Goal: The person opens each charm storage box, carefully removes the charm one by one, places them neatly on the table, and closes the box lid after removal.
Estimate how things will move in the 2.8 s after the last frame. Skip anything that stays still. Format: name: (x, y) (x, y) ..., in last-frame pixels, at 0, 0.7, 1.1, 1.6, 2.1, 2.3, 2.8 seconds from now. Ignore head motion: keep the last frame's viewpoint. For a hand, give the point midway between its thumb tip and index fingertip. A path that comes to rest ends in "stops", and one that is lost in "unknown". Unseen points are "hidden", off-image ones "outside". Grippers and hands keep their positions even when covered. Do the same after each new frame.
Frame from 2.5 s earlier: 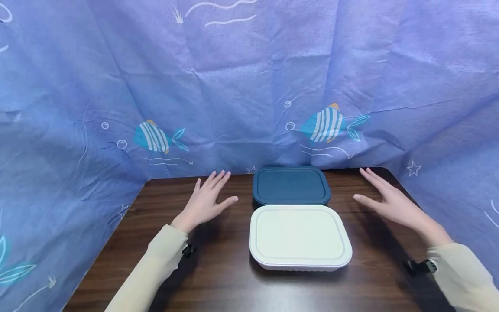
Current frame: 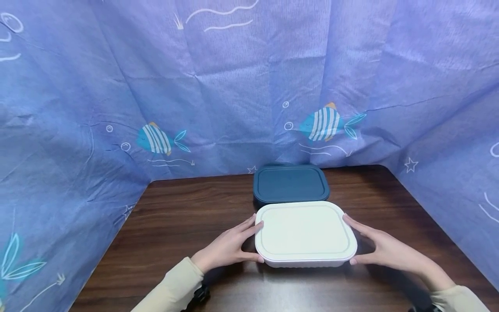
white plastic lid: (305, 231) (305, 209) (303, 191) (311, 175) (330, 158) (337, 148) (347, 134)
left hand: (264, 242) (258, 220) (252, 197) (257, 170) (269, 146) (275, 135) (293, 112)
right hand: (348, 239) (355, 218) (353, 196) (360, 178) (371, 172) (370, 177) (368, 180)

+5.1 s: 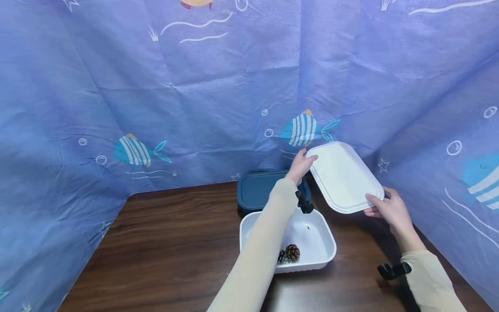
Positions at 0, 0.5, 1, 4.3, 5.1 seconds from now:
white plastic lid: (344, 177) (347, 186) (349, 191) (355, 206) (354, 206)
left hand: (313, 151) (318, 165) (326, 178) (339, 182) (282, 148)
right hand: (377, 191) (381, 201) (381, 201) (390, 201) (338, 162)

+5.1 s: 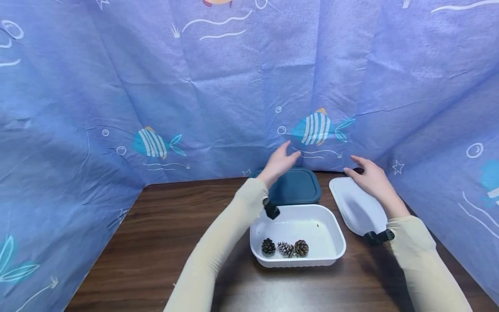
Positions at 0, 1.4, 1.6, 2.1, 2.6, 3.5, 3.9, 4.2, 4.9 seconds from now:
dark teal plastic lid: (287, 186) (287, 186) (287, 185) (289, 185) (289, 184) (291, 170) (286, 157) (273, 152) (244, 156)
left hand: (296, 146) (258, 193) (259, 193) (263, 193) (262, 191) (263, 178) (250, 163) (233, 152) (200, 136)
right hand: (351, 161) (321, 191) (323, 190) (326, 188) (326, 186) (329, 174) (329, 162) (319, 161) (283, 183)

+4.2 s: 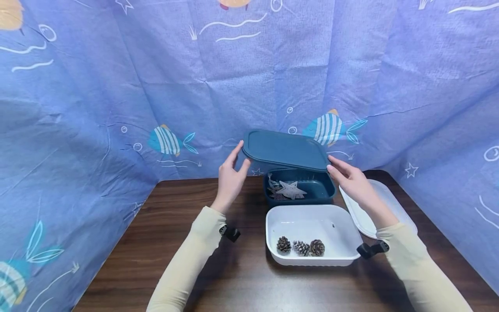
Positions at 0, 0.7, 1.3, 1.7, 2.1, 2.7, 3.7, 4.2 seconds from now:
dark teal plastic lid: (285, 151) (257, 153) (231, 162) (227, 163) (222, 178) (216, 204) (227, 221) (235, 225)
left hand: (245, 150) (216, 133) (199, 126) (188, 129) (186, 142) (187, 167) (207, 189) (219, 194)
right hand: (330, 161) (294, 182) (265, 201) (255, 210) (246, 220) (235, 240) (244, 260) (252, 263)

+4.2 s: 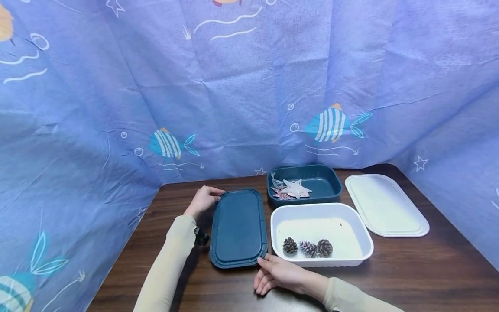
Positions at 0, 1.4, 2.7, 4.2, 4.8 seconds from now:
dark teal plastic lid: (239, 228) (249, 231) stops
left hand: (221, 196) (232, 201) (233, 202) (263, 188) (285, 225)
right hand: (257, 267) (268, 265) (269, 268) (363, 172) (363, 197)

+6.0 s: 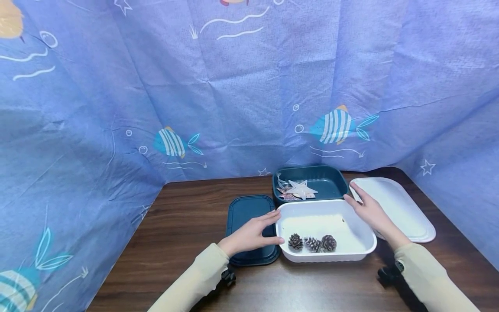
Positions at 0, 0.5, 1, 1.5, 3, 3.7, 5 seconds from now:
small dark pine cone: (296, 241) (296, 241) (296, 241) (296, 241) (296, 242) (286, 198) (218, 156)
left hand: (283, 229) (283, 228) (284, 223) (297, 220) (300, 246) (291, 201) (219, 154)

